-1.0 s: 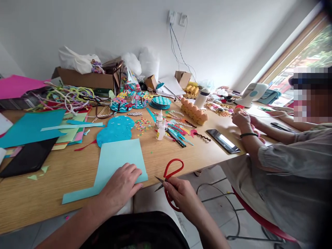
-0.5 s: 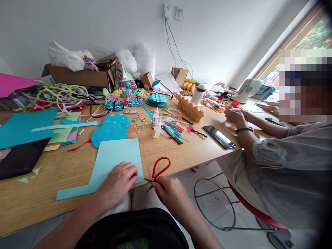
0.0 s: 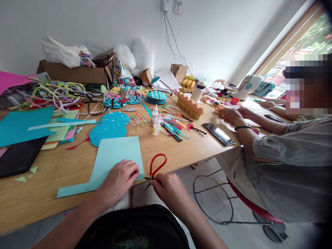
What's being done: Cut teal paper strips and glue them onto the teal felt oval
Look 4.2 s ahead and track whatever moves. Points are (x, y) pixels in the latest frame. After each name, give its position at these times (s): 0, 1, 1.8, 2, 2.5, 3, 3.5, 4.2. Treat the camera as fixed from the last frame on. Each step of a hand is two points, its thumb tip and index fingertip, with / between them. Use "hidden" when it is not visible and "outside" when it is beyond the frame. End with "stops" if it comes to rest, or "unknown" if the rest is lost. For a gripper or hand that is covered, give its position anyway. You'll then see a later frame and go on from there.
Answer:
red-handled scissors: (155, 176) (153, 176) (151, 178) (151, 178) (149, 177) (148, 177) (147, 179) (145, 178)
left hand: (138, 172)/(136, 178) (131, 178)/(146, 177) (134, 178)/(146, 179) (133, 178)/(145, 179) (129, 178)/(142, 180) (131, 178)/(142, 180) (132, 179)/(142, 181) (116, 180)/(127, 181)
right hand: (153, 181)/(155, 189) (150, 181)/(152, 189) (149, 183)/(152, 191) (149, 184)/(152, 193) (148, 183)/(151, 190) (148, 184)/(150, 190) (145, 185)/(148, 191) (145, 185)/(148, 191)

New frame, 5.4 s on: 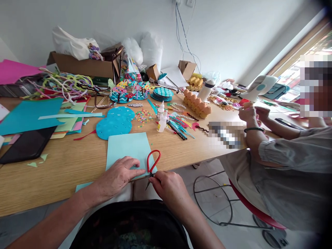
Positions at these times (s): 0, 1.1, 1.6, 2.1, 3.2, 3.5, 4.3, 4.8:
red-handled scissors: (153, 172) (151, 171) (151, 170) (149, 171) (146, 174) (145, 175) (142, 174) (140, 176)
left hand: (136, 174)/(147, 175) (129, 175)/(142, 173) (131, 170)/(143, 171) (131, 170)/(144, 172) (131, 172)/(135, 177) (121, 172)/(133, 173) (125, 173)/(137, 175) (126, 173)/(133, 176)
right hand: (152, 178)/(155, 184) (151, 176)/(154, 182) (150, 174)/(154, 180) (150, 178)/(153, 183) (146, 181)/(148, 187) (146, 181)/(148, 187) (143, 180)/(145, 186) (141, 183)/(142, 189)

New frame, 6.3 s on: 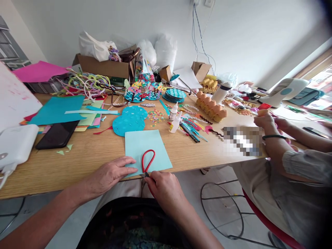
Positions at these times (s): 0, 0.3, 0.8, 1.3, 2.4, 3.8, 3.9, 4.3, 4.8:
red-handled scissors: (147, 172) (146, 173) (143, 172) (145, 173) (139, 172) stops
left hand: (124, 170)/(137, 173) (126, 171)/(138, 173) (127, 171)/(138, 173) (130, 170)/(137, 171) (124, 170)/(132, 172) (119, 178)/(129, 177) (122, 175)/(129, 176) (126, 171)/(132, 173) (125, 172)/(133, 175)
right hand: (148, 179)/(151, 185) (147, 179)/(149, 185) (143, 180)/(146, 185) (146, 179)/(148, 186) (140, 179)/(143, 185) stops

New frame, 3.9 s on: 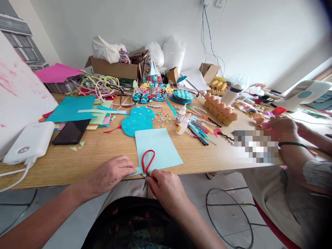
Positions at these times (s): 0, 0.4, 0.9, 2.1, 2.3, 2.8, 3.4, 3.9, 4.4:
left hand: (131, 174)/(138, 175) (134, 169)/(140, 172) (134, 171)/(141, 174) (134, 172)/(141, 174) (134, 172)/(141, 174) (119, 178)/(128, 177) (130, 174)/(136, 176) (135, 170)/(141, 174) (135, 170)/(140, 174)
right hand: (150, 179)/(153, 184) (149, 178)/(152, 183) (149, 180)/(151, 185) (144, 183)/(145, 188) (145, 183)/(145, 188) (146, 181)/(147, 186) stops

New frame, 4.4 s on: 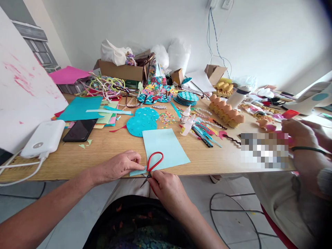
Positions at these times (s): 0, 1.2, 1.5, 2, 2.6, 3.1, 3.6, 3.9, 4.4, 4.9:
red-handled scissors: (152, 172) (149, 173) (148, 175) (146, 177) (145, 187) (206, 161) (206, 151) (208, 146) stops
light teal paper sheet: (163, 149) (162, 148) (162, 149) (161, 148) (160, 149) (166, 146) (169, 145) (168, 143) stops
light teal paper strip: hidden hidden hidden hidden hidden hidden hidden hidden (158, 170) (155, 154)
left hand: (139, 168)/(144, 173) (139, 169)/(144, 174) (139, 169)/(143, 174) (138, 170)/(144, 174) (138, 171)/(144, 174) (139, 170)/(144, 171) (137, 176)/(144, 168) (137, 176)/(141, 170) (136, 176)/(138, 173) (133, 151)/(133, 156)
right hand: (151, 179)/(153, 184) (147, 180)/(149, 185) (147, 181)/(149, 186) (145, 183)/(147, 187) (144, 192)/(147, 197) (196, 162)/(198, 169) (201, 150)/(201, 155) (188, 157)/(187, 156) (179, 166)/(176, 165) (178, 153)/(177, 157)

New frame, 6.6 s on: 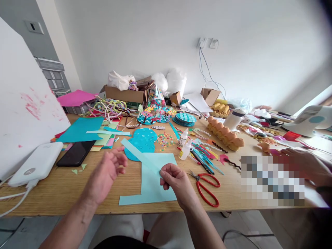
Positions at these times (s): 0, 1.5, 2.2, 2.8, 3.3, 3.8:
light teal paper strip: (143, 158) (136, 176) (130, 162) (107, 151) (121, 157) (115, 156)
left hand: (111, 152)/(124, 150) (137, 170)/(145, 169) (135, 160)/(137, 168) (108, 145)/(111, 142) (104, 144)/(106, 145) (130, 158)/(134, 159)
right hand: (159, 170)/(162, 175) (137, 181)/(140, 186) (135, 173)/(134, 174) (153, 169)/(151, 165) (147, 172)/(149, 181) (136, 170)/(139, 178)

